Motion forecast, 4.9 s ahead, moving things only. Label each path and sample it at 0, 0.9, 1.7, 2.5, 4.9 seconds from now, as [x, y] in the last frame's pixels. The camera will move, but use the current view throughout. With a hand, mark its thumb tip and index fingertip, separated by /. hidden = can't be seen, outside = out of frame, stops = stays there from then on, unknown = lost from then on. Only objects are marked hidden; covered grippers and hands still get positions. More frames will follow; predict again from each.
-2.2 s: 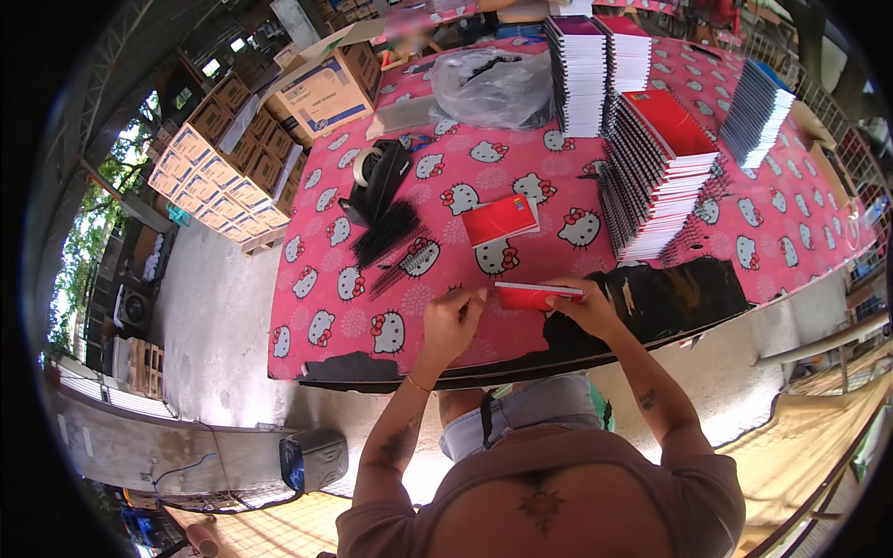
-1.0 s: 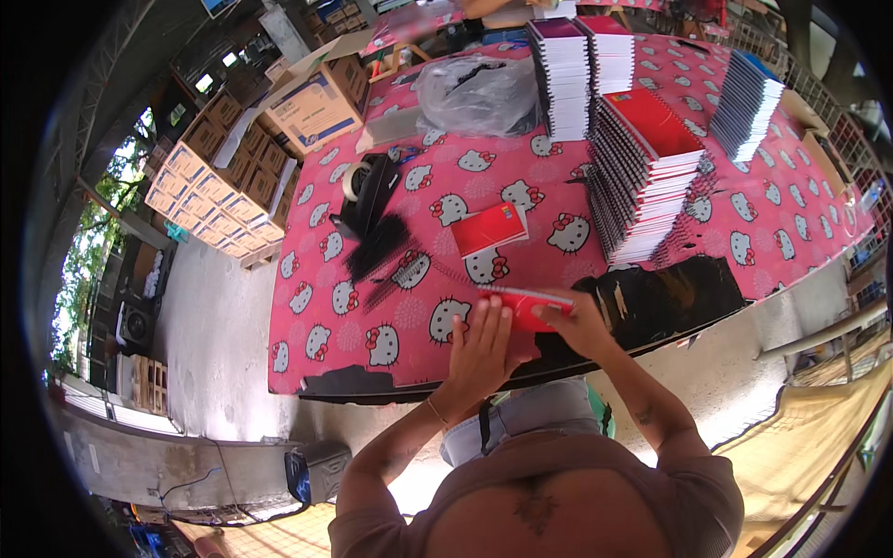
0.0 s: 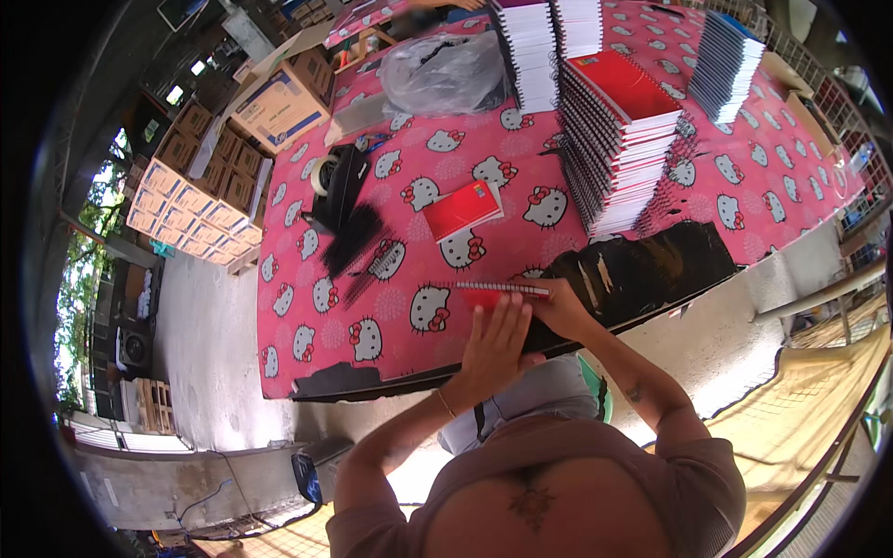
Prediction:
red notebook: [502, 300] [507, 301] [582, 73] [622, 77] [622, 77]
red notebook: [462, 211] [462, 211] hidden [461, 204] [513, 287]
left hand: [548, 353]/[527, 299] [532, 305]/[530, 292] [548, 114]/[573, 88] [458, 240]/[465, 216] [498, 297]/[464, 253]
right hand: [517, 303]/[509, 285] [550, 301]/[545, 288] [671, 146]/[709, 105] [569, 272]/[568, 239] [531, 286]/[524, 270]

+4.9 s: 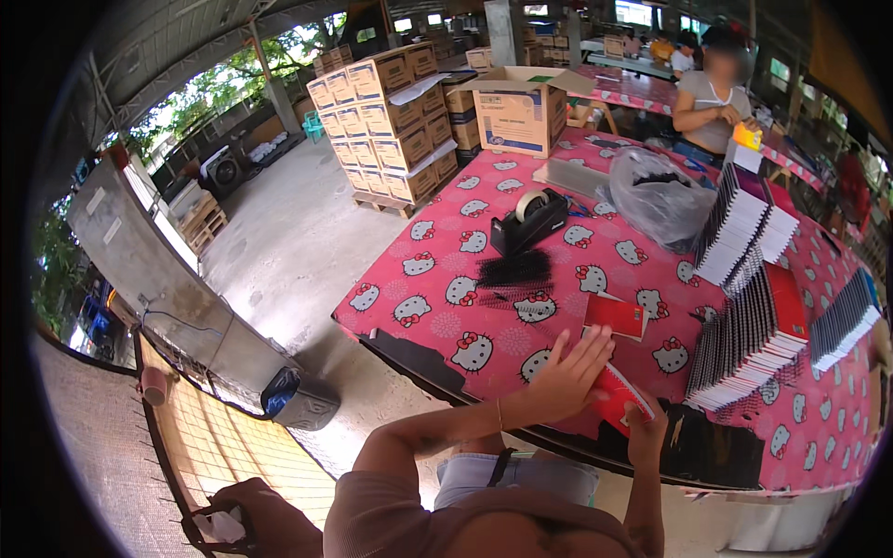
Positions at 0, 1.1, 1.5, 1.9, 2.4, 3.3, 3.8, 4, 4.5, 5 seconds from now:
red notebook: [618, 399] [615, 405] [613, 406] [614, 407] [607, 409] [606, 397] [611, 402] [606, 415] [613, 415] [617, 420]
black spiral coil: [587, 349] [583, 357] [587, 363] [589, 365] [585, 384] [612, 379] [614, 391] [608, 398] [617, 401] [622, 407]
left hand: [605, 398]/[608, 351] [599, 424]/[609, 368] [606, 420]/[612, 367] [613, 406]/[624, 372] [598, 409]/[600, 397] [600, 450]/[613, 398] [612, 442]/[632, 402] [614, 415]/[623, 400] [622, 419]/[626, 409] [621, 422]/[626, 411]
right hand: [627, 407]/[629, 392] [616, 406]/[615, 391] [614, 402]/[612, 388] [607, 411]/[608, 395] [597, 418]/[598, 401] [609, 410]/[609, 395] [610, 416]/[615, 398] [612, 420]/[622, 400] [625, 424]/[631, 410] [634, 425]/[638, 422]

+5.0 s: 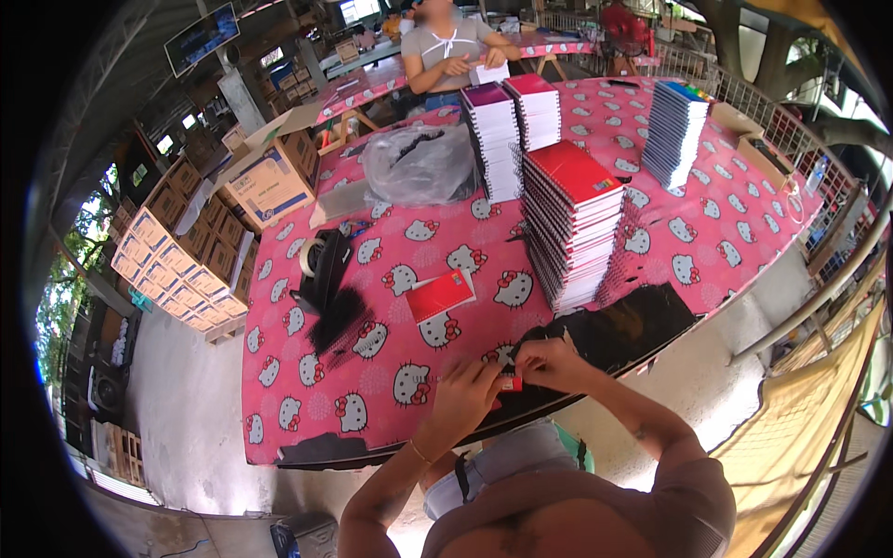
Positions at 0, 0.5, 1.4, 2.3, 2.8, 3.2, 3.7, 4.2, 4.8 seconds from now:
red notebook: [497, 382] [558, 212] [572, 168] stops
red notebook: [440, 294] [454, 333] [481, 401] [482, 367] [477, 360] [478, 360] [477, 362] [475, 367] [473, 373]
black spiral coil: hidden hidden hidden [351, 350] [405, 375] [403, 376] [406, 359] [424, 352] [439, 367]
left hand: [503, 380]/[499, 370] [541, 190]/[554, 152] [502, 429]/[487, 373] [373, 347]/[366, 331] [420, 373]/[418, 363] [414, 371]/[411, 366] [440, 365]/[428, 340] [482, 410]/[456, 372] [475, 387]/[452, 344]
right hand: [520, 372]/[521, 367] [576, 220]/[584, 152] [510, 430]/[494, 409] [487, 370]/[489, 349] [480, 363]/[474, 348] [479, 365]/[473, 350] [480, 366]/[475, 353] [477, 364]/[471, 350] [479, 374]/[475, 358]

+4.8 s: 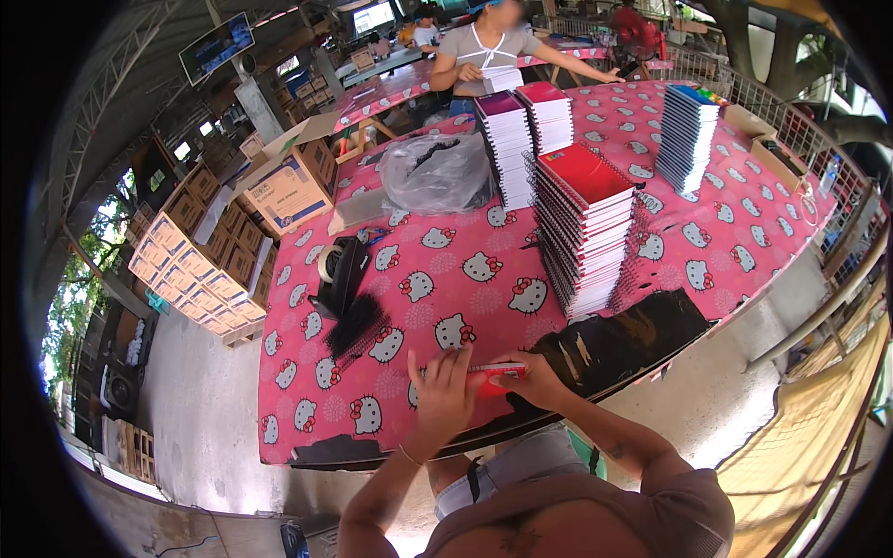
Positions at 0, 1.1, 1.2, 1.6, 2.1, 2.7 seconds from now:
red notebook: [488, 378] [481, 369] [485, 377] [481, 373] [495, 373] [526, 288]
black spiral coil: [453, 371] [462, 357] [471, 369] [471, 359] [491, 360] hidden
left hand: [489, 391]/[467, 349] [523, 409]/[494, 363] [525, 403]/[496, 357] [525, 406]/[502, 363] [508, 369]/[506, 359] [491, 303]/[501, 287]
right hand: [494, 378]/[490, 363] [500, 374]/[490, 358] [503, 381]/[492, 366] [501, 378]/[496, 366] [528, 363]/[521, 356] [579, 306]/[591, 268]

